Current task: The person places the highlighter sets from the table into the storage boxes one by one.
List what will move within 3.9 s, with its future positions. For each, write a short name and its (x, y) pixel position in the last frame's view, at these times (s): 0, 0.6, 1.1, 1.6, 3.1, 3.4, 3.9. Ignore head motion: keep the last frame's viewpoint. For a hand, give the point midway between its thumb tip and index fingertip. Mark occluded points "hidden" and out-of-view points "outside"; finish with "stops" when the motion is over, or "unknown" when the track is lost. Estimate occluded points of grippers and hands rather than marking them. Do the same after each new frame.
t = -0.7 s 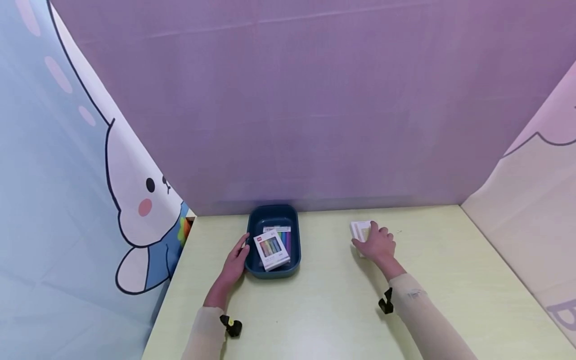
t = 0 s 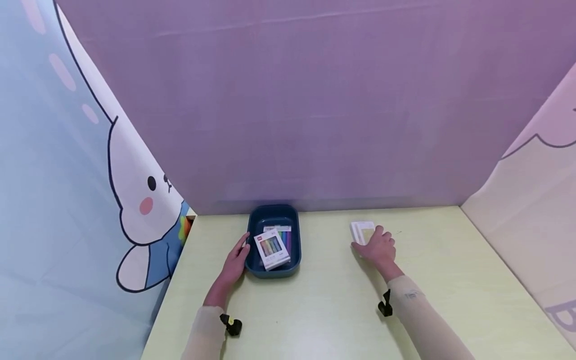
white box of yellow highlighters: (365, 237) (365, 237) (364, 236) (359, 232) (331, 220) (324, 221) (311, 219)
right hand: (364, 239) (364, 237) (363, 237) (357, 232) (329, 225) (324, 226) (311, 224)

